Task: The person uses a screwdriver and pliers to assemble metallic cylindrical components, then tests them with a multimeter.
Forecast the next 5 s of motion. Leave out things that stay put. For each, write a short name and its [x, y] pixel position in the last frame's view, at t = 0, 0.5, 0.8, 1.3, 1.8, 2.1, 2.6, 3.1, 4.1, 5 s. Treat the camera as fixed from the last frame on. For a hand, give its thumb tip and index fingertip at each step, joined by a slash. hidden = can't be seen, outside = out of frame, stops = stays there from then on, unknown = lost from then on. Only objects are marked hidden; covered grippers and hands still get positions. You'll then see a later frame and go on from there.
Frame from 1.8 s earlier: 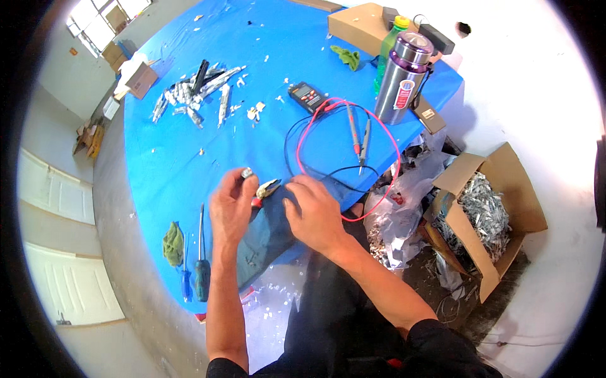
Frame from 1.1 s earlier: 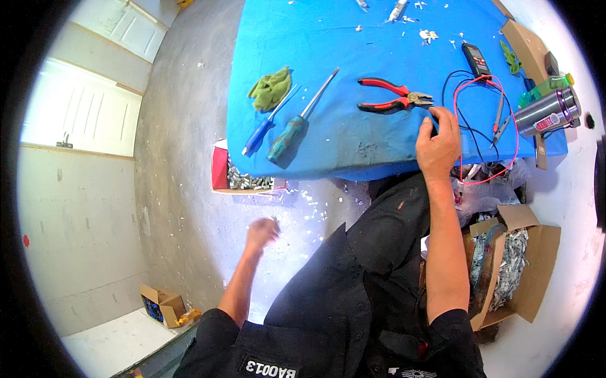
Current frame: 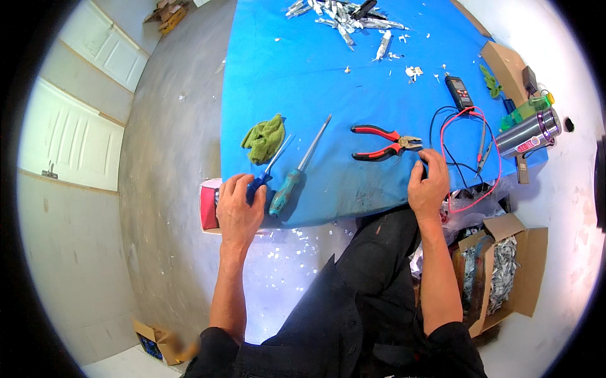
long white and silver cylindrical component: [383, 45] [383, 45] [383, 45] [384, 43] [351, 61] [365, 135] [364, 227] [347, 262] [339, 264] [355, 249]
left hand: [260, 189]/[252, 180] [256, 124]/[251, 120] [301, 82]/[294, 79] [381, 57]/[370, 53] [342, 81]/[332, 83] [347, 173]/[338, 166] [334, 252]/[329, 238] [331, 262]/[336, 240] [320, 264]/[319, 250] [317, 259]/[315, 243]

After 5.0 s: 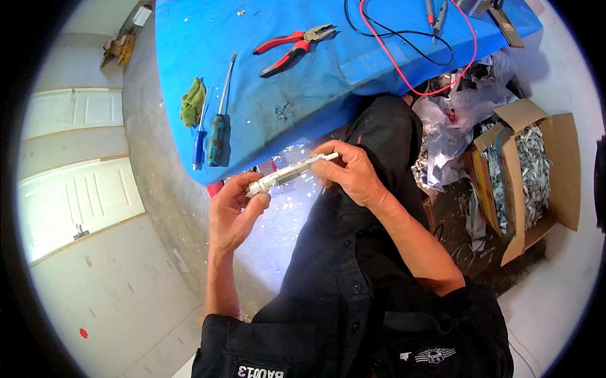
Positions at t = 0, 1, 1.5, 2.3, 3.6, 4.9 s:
long white and silver cylindrical component: [292, 172] [310, 169] [306, 178] [307, 174] [311, 172] [323, 167]
left hand: [264, 195]/[260, 178] [290, 198]/[287, 189] [282, 195]/[287, 199] [285, 193]/[289, 189] [291, 190]/[293, 180] [250, 182]/[252, 173]
right hand: [314, 167]/[310, 160] [314, 153]/[314, 158] [310, 160]/[309, 160] [313, 165]/[306, 154] [318, 164]/[307, 146] [322, 154]/[305, 161]

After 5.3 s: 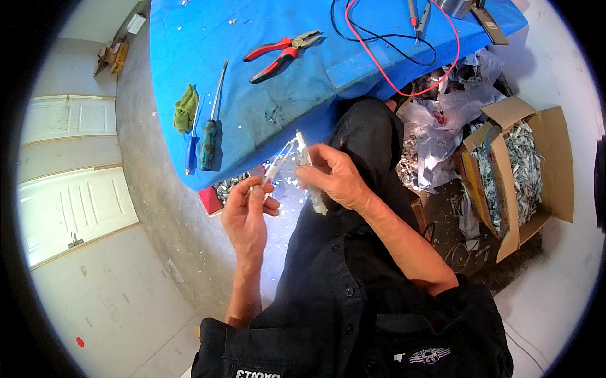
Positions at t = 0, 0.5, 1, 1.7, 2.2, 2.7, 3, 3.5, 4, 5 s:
long white and silver cylindrical component: [309, 172] [313, 165] [314, 163] [327, 162] [310, 166] [308, 158] [302, 155] [313, 159] [306, 169] [283, 194]
white slotted plastic strip: [274, 168] [291, 166] [266, 155] [300, 171] [189, 124] hidden hidden hidden hidden hidden
left hand: [258, 187]/[262, 179] [286, 196]/[284, 182] [264, 187]/[265, 174] [300, 194]/[286, 174] [197, 153]/[201, 142] [318, 167]/[303, 138] [301, 181]/[284, 158] [299, 186]/[295, 174] [298, 191]/[288, 178] [271, 206]/[260, 189]
right hand: [300, 168]/[299, 164] [303, 167]/[300, 143] [306, 168]/[299, 142] [309, 152]/[311, 156] [314, 137]/[296, 145] [306, 136]/[298, 134] [300, 136]/[292, 135] [324, 138]/[316, 136] [313, 144]/[315, 143] [289, 201]/[291, 183]

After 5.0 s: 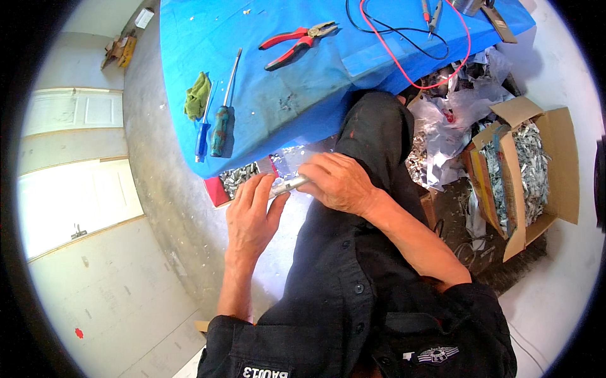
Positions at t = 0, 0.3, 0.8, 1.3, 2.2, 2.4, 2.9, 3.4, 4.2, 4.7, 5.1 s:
long white and silver cylindrical component: [294, 182] [294, 186] [294, 185] [309, 142] [322, 119] [327, 123] [330, 131] [318, 141] [307, 159] [302, 158] [307, 149]
short white plastic end piece: [275, 192] [271, 195] [267, 191] [200, 164] hidden hidden hidden hidden hidden hidden hidden
left hand: [282, 194]/[271, 176] [279, 202]/[272, 186] [269, 198]/[265, 187] [199, 171]/[201, 162] [315, 147]/[310, 130] [295, 158]/[292, 147] [311, 154]/[305, 144] [305, 146]/[304, 142] [274, 155]/[280, 148] [266, 158]/[274, 150] [274, 155]/[280, 144]
right hand: [300, 189]/[303, 171] [302, 192]/[307, 177] [302, 191]/[309, 178] [314, 155]/[313, 145] [319, 136]/[313, 125] [331, 143]/[319, 125] [341, 151]/[320, 133] [332, 164]/[310, 141] [315, 173]/[310, 148] [312, 173]/[307, 149] [316, 162]/[314, 146]

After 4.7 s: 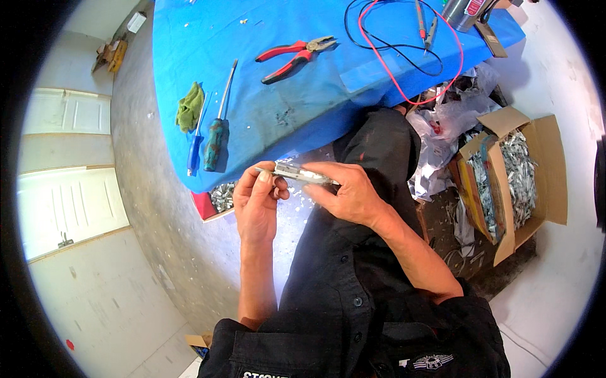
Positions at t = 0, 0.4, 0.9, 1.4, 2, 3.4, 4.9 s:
long white and silver cylindrical component: [299, 174] [304, 164] [304, 141] [303, 134] [301, 134] [297, 127] [293, 132]
screwdriver with teal and black handle: [220, 117] [220, 117] [220, 117] [217, 133] [242, 192] [249, 191] [244, 190]
left hand: [263, 174]/[271, 165] [271, 170]/[276, 159] [216, 153]/[202, 143] [214, 162]/[209, 155] [228, 225]/[216, 205] [235, 225]/[227, 205] [232, 222]/[225, 203]
right hand: [309, 189]/[304, 165] [313, 178]/[310, 162] [313, 157]/[310, 152] [311, 148]/[309, 153] [307, 149]/[304, 141] [301, 140]/[308, 149] [301, 144]/[308, 154]

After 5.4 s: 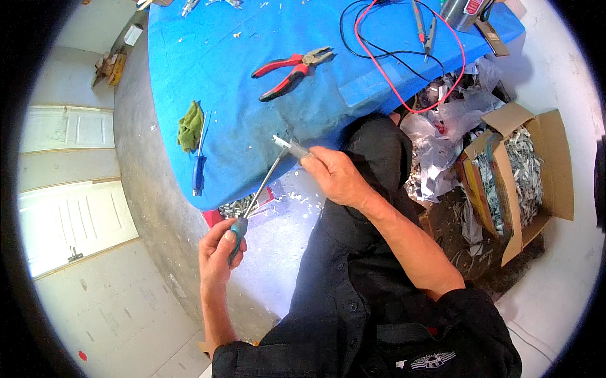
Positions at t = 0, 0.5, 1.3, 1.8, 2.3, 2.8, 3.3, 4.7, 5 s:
left hand: [232, 233]/[237, 220] [235, 242]/[230, 226] [242, 243]/[237, 221] [239, 240]/[234, 218] [243, 242]/[238, 223] [248, 244]/[245, 221] [242, 249]/[242, 220] stops

